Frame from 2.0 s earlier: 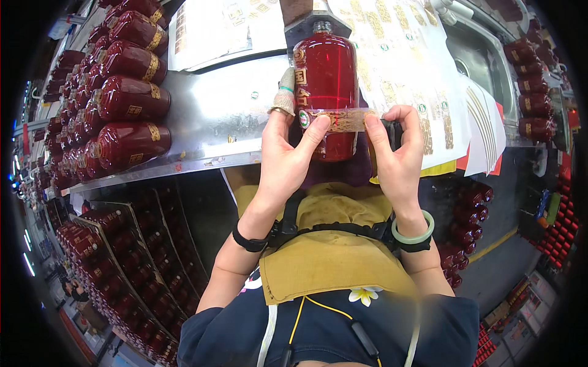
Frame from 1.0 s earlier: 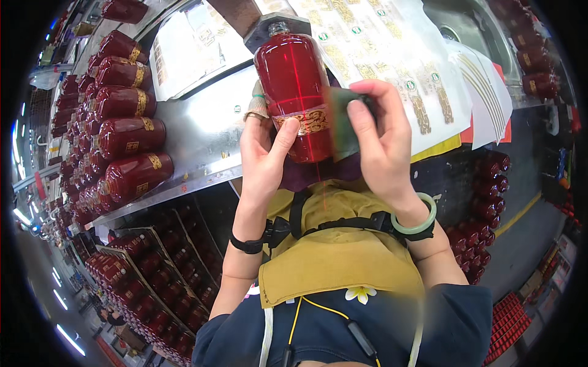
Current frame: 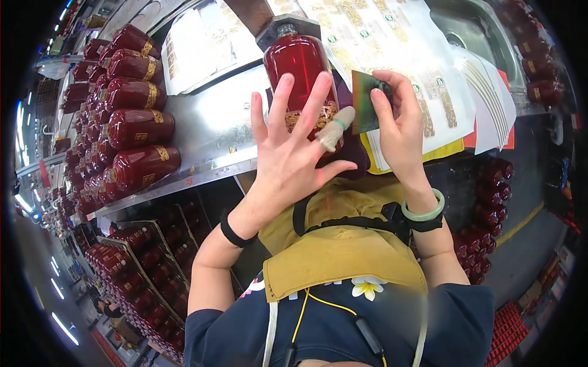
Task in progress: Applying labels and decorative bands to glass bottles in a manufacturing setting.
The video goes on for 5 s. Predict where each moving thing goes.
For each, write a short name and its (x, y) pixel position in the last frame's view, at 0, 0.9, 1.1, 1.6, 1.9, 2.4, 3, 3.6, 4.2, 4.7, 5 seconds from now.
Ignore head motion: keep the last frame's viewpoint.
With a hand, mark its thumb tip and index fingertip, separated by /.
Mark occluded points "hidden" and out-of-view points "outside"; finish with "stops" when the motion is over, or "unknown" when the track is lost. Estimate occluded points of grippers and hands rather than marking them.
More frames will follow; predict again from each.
dark green squeegee: (369, 101) (371, 106) (363, 110) (367, 110) (372, 126) (364, 136) (371, 107) (375, 100) (338, 142) (336, 119) (362, 63)
gold band decal with green seal: (308, 117) (308, 116) (309, 114) (312, 113) (310, 115) (310, 114) (309, 115) (313, 111) (317, 108) (316, 109) (321, 112)
left hand: (346, 163)/(345, 114) (322, 142)/(276, 88) (313, 130)/(284, 92) (305, 122)/(288, 92) (296, 118)/(279, 82) (302, 119)/(276, 81) (307, 120)/(280, 80) (339, 139)/(289, 84) (321, 167)/(304, 135) (324, 142)/(284, 96) (332, 149)/(304, 98)
right hand: (374, 91)/(373, 79) (342, 114)/(348, 81) (326, 125)/(335, 87) (332, 129)/(335, 86) (364, 114)/(365, 91) (362, 124)/(371, 109) (378, 108)/(379, 82) (381, 99)/(382, 71) (356, 169)/(340, 159) (340, 116)/(325, 101) (362, 66)/(356, 51)

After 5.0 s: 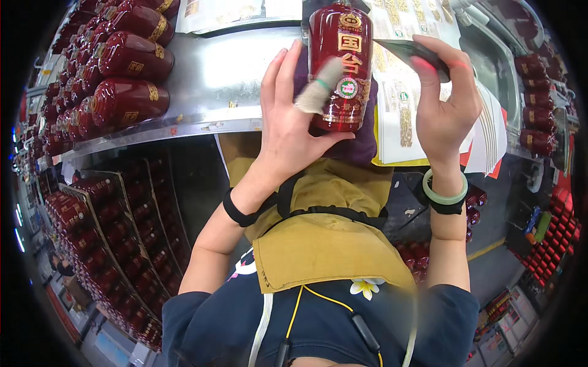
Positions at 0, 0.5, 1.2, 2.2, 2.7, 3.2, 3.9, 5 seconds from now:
dark green squeegee: (413, 56) (412, 71) (359, 76) (342, 145) (403, 87) (429, 66) (358, 49) (315, 93)
gold band decal with green seal: (346, 88) (342, 89) (332, 89) (334, 90) (349, 91) (355, 92) (353, 91) hidden
left hand: (342, 129)/(338, 68) (346, 88)/(307, 41) (328, 122)/(303, 63) (333, 124)/(308, 74) (346, 115)/(304, 48) (345, 126)/(351, 74) (340, 123)/(302, 70) (323, 127)/(291, 68)
right hand: (411, 58)/(415, 43) (420, 71)/(426, 58) (368, 97)/(357, 90) (364, 135)/(357, 129) (400, 92)/(405, 84) (419, 72)/(430, 63) (371, 67)/(371, 55) (343, 107)/(340, 105)

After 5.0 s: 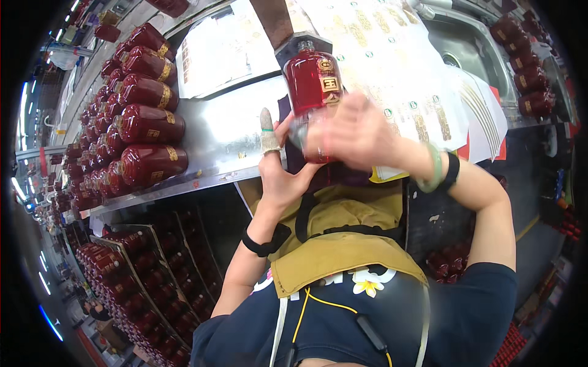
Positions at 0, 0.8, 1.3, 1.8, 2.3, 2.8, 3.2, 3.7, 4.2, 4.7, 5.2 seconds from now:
dark green squeegee: (301, 134) (343, 126) (346, 166) (324, 177) (381, 117) (383, 116) (386, 109) (375, 88) (329, 153) (334, 94) (374, 99)
left hand: (323, 159)/(282, 115) (311, 155)/(299, 117) (315, 143)/(304, 114) (324, 153)/(294, 109) (319, 154)/(313, 129) (324, 155)/(336, 134) (321, 158)/(320, 130) (335, 152)/(338, 114) (332, 151)/(287, 110) (326, 154)/(290, 111) (327, 153)/(338, 117)
right hand: (327, 140)/(323, 139) (353, 144)/(350, 140) (360, 164)/(355, 163) (344, 159)/(334, 155) (381, 115)/(387, 104) (383, 113)/(388, 101) (388, 104)/(394, 94) (371, 93)/(375, 81) (341, 140)/(332, 136) (348, 114)/(339, 111) (374, 106)/(373, 98)

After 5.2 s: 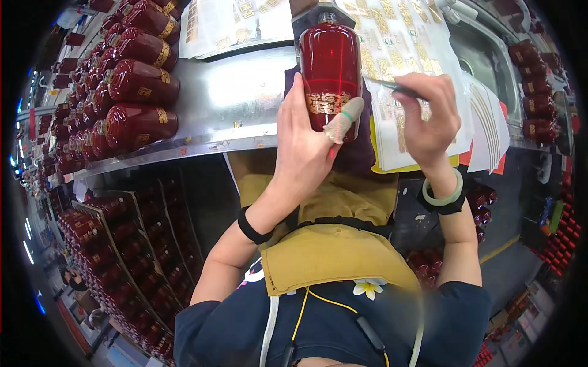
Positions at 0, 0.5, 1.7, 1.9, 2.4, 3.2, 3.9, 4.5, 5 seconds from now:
dark green squeegee: (393, 87) (404, 87) (362, 118) (329, 144) (321, 146) (407, 69) (371, 143) (380, 70) (379, 74)
gold band decal with green seal: (328, 103) (331, 100) (338, 97) (337, 98) (332, 102) (350, 108) (364, 108) hidden hidden
left hand: (330, 135)/(350, 99) (334, 133)/(302, 77) (333, 132)/(300, 73) (335, 129)/(302, 74) (331, 130)/(300, 79) (245, 59)/(224, 44) (315, 71)/(333, 54) (334, 72)/(302, 36) (326, 64)/(303, 38)
right hand: (391, 94)/(393, 86) (402, 90)/(408, 80) (368, 124)/(362, 117) (359, 137)/(347, 128) (356, 141)/(342, 131) (416, 64)/(410, 48) (349, 141)/(343, 118) (341, 70)/(356, 36) (341, 66)/(355, 40)

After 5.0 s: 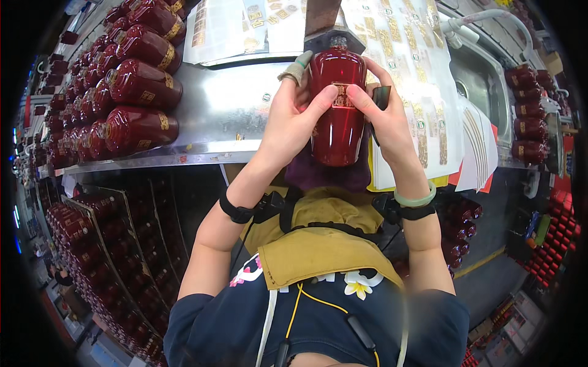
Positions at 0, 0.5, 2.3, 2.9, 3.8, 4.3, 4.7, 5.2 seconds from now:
dark green squeegee: (381, 99) (381, 100) (382, 99) (362, 139) (384, 103) (381, 101) (348, 106) (321, 96)
left hand: (334, 87)/(311, 56) (335, 86)/(312, 61) (333, 84)/(313, 61) (333, 91)/(314, 64) (321, 78)/(309, 59) (330, 83)/(311, 59) (296, 66)/(303, 60) (261, 77)/(282, 69)
right hand: (347, 89)/(361, 62) (350, 88)/(359, 62) (350, 86)/(360, 61) (362, 123)/(362, 110) (361, 91)/(364, 86) (352, 91)/(360, 91) (370, 123)/(357, 110) (341, 99)/(332, 86)

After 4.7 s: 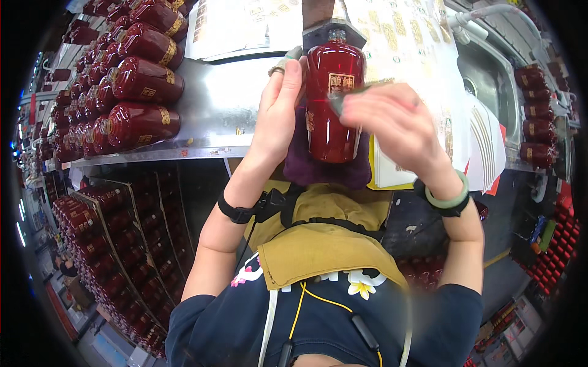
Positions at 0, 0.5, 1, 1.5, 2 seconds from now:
red glass bottle: (334, 99) (333, 101) (348, 99) (415, 134) (532, 109)
dark green squeegee: (345, 101) (317, 91) (391, 98) (456, 112) hidden
square gold character decal: (341, 84) (343, 86) (346, 88) (373, 132) hidden
left hand: (292, 61)/(303, 55) (257, 72)/(281, 64) (272, 72)/(301, 69) (398, 168)/(394, 96) (284, 60)/(273, 22)
right hand: (369, 119)/(354, 105) (339, 94)/(328, 81) (383, 44)/(382, 27) (434, 106)/(440, 99) (546, 110)/(545, 113)

